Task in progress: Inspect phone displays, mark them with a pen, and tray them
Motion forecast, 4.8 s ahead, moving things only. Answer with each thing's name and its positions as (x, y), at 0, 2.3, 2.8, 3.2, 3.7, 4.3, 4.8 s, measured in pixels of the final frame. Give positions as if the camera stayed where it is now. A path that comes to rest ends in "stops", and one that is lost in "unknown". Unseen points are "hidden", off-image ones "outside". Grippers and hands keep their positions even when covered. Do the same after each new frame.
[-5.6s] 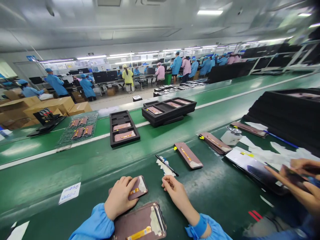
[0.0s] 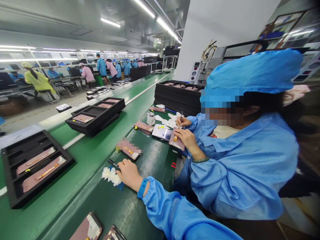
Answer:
black marker pen: (115, 165) (118, 172) stops

